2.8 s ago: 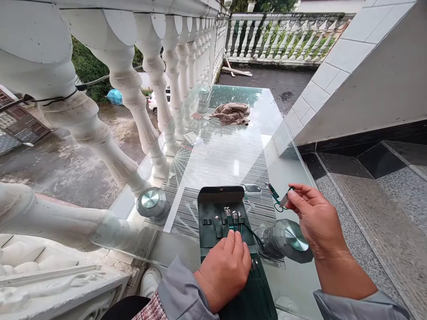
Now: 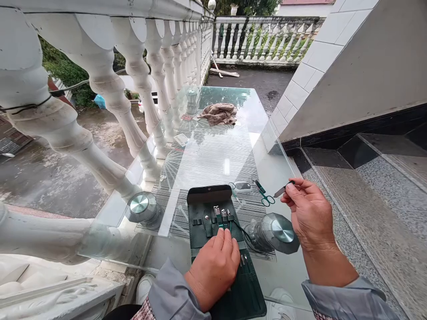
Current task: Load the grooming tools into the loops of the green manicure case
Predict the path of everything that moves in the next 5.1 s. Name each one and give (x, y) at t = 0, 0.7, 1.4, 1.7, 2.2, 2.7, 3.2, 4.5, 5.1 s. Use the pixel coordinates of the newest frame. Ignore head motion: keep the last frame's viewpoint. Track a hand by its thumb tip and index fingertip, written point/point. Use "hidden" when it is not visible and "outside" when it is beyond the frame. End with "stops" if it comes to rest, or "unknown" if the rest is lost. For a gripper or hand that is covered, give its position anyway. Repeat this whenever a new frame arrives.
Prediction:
green manicure case: (220, 247) (221, 247) (218, 248) (219, 246) (219, 236) (222, 239) (222, 240) (221, 238) (221, 234)
small green tweezers: (282, 190) (247, 212) stops
green and silver nail clipper: (218, 216) (218, 216) (217, 220) (217, 221) (219, 202) (223, 194) (213, 201) hidden (262, 186)
left hand: (234, 255)/(236, 241) (234, 264)/(238, 250) (234, 269)/(234, 254) (234, 270)/(235, 254) (204, 229)/(207, 211) (204, 221)/(215, 215) (205, 216)/(212, 216) (225, 235)/(227, 228) (224, 235)/(229, 227)
right hand: (287, 184)/(290, 180) (245, 202)/(242, 199) (214, 204)/(211, 204) (215, 205)/(212, 206) (221, 189)/(218, 187) (227, 183)/(224, 181) (216, 191)/(214, 192) (229, 216)/(220, 208) (258, 187)/(258, 184)

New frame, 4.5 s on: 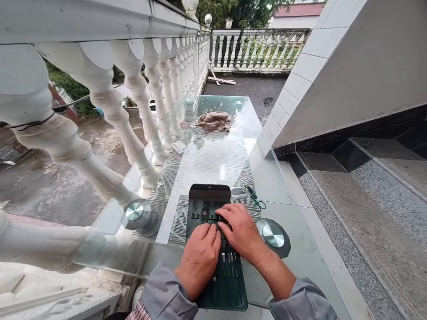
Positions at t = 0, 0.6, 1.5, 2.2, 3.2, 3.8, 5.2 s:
green manicure case: (213, 244) (214, 238) (212, 233) (211, 236) stops
green and silver nail clipper: hidden (255, 192) (271, 182) (224, 205) (219, 210) (219, 211) (215, 228)
left hand: (217, 240)/(220, 234) (217, 241)/(222, 232) (218, 242)/(222, 233) (221, 244)/(223, 233) (222, 248)/(223, 235) stops
right hand: (221, 222)/(213, 214) (250, 193)/(251, 190) (267, 182)/(272, 172) (225, 200)/(227, 196) (216, 202)/(214, 199) (215, 200)/(216, 200) (253, 206)/(255, 206)

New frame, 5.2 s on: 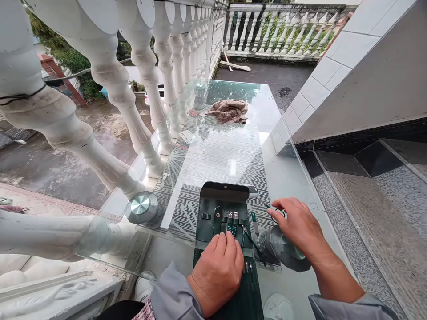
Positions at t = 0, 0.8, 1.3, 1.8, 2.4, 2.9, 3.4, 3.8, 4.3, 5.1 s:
green manicure case: (225, 246) (221, 263) (221, 267) (220, 270) stops
small green scissors: (277, 211) (275, 220) (271, 228) (278, 225) (280, 230) (264, 258) (241, 300) (241, 302) (238, 285) (220, 269)
left hand: (236, 258)/(239, 243) (229, 275)/(234, 260) (231, 269)/(231, 268) (242, 290)/(240, 292) outside/(262, 319) (243, 292)/(246, 280) (237, 282)/(236, 298) (238, 284)/(235, 298) (239, 286)/(238, 298) (219, 258)/(217, 261)
right hand: (271, 210)/(272, 209) (274, 212)/(275, 219) (273, 219)/(275, 225) (276, 231)/(276, 229) (279, 237)/(285, 237) (248, 295)/(246, 303) (253, 257)/(253, 259) (245, 247)/(249, 246) (243, 240)/(247, 237) (230, 278)/(228, 264)

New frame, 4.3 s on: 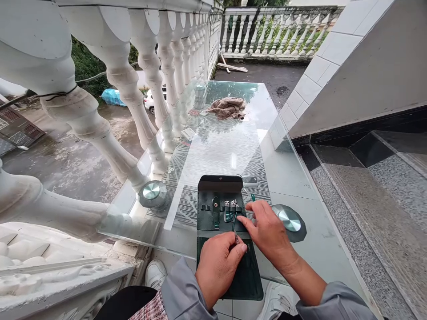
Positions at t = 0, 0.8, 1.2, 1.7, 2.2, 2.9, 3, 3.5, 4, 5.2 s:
small green scissors: (240, 243) (226, 228) (241, 209) (234, 185) (224, 189) (223, 191) (223, 191) (222, 192) stops
left hand: (242, 246)/(241, 255) (224, 220)/(222, 226) (237, 237)/(232, 221) (255, 273)/(250, 253) (253, 272)/(249, 252) (253, 267)/(247, 252) (253, 266)/(248, 252) (253, 264)/(248, 251) (251, 257)/(247, 251) (251, 256)/(246, 254)
right hand: (244, 214)/(247, 211) (233, 237)/(232, 229) (255, 204)/(251, 198) (232, 180)/(227, 180) (227, 183)/(220, 183) (226, 183)/(219, 185) (226, 182)/(218, 184) (227, 184)/(216, 185) (227, 184)/(215, 186) (224, 186)/(223, 193)

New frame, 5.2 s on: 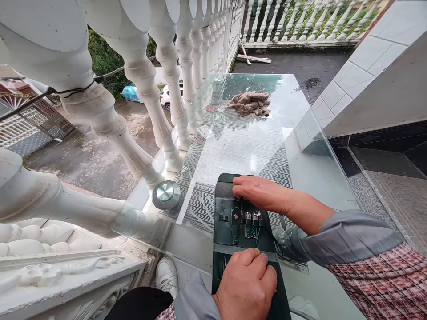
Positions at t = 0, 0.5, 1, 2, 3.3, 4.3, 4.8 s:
green manicure case: (244, 247) (244, 249) (245, 249) (244, 249) (246, 254) (246, 255) (248, 259)
small green scissors: (242, 204) (260, 204) (254, 250) (245, 242) (245, 236) (244, 234) (248, 237)
left hand: (278, 281)/(271, 277) (275, 285)/(272, 278) (243, 268)/(245, 276) (233, 262)/(238, 274) (234, 220)/(242, 210) (229, 216)/(239, 207) (238, 229)/(246, 226)
right hand: (245, 193)/(244, 202) (268, 214)/(277, 222) (262, 263)/(273, 283) (248, 256)/(251, 259) (246, 250)/(247, 258) (247, 246)/(247, 253) (286, 235)/(279, 236)

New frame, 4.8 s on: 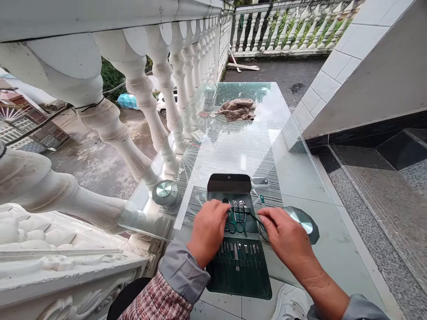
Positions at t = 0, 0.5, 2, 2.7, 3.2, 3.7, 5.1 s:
small green tweezers: (262, 200) (262, 200) (270, 197) (268, 199) (269, 201) (265, 198) (216, 220)
left hand: (225, 213)/(232, 210) (233, 232)/(232, 212) (269, 285)/(258, 283) (217, 221)/(221, 228) (222, 221)/(226, 230) (223, 219)/(225, 222) (223, 242)/(222, 242)
right hand: (263, 215)/(259, 217) (268, 212)/(265, 212) (271, 199)/(267, 195) (278, 202)/(271, 200) (280, 204)/(272, 203) (274, 200)/(269, 203) (242, 238)/(232, 240)

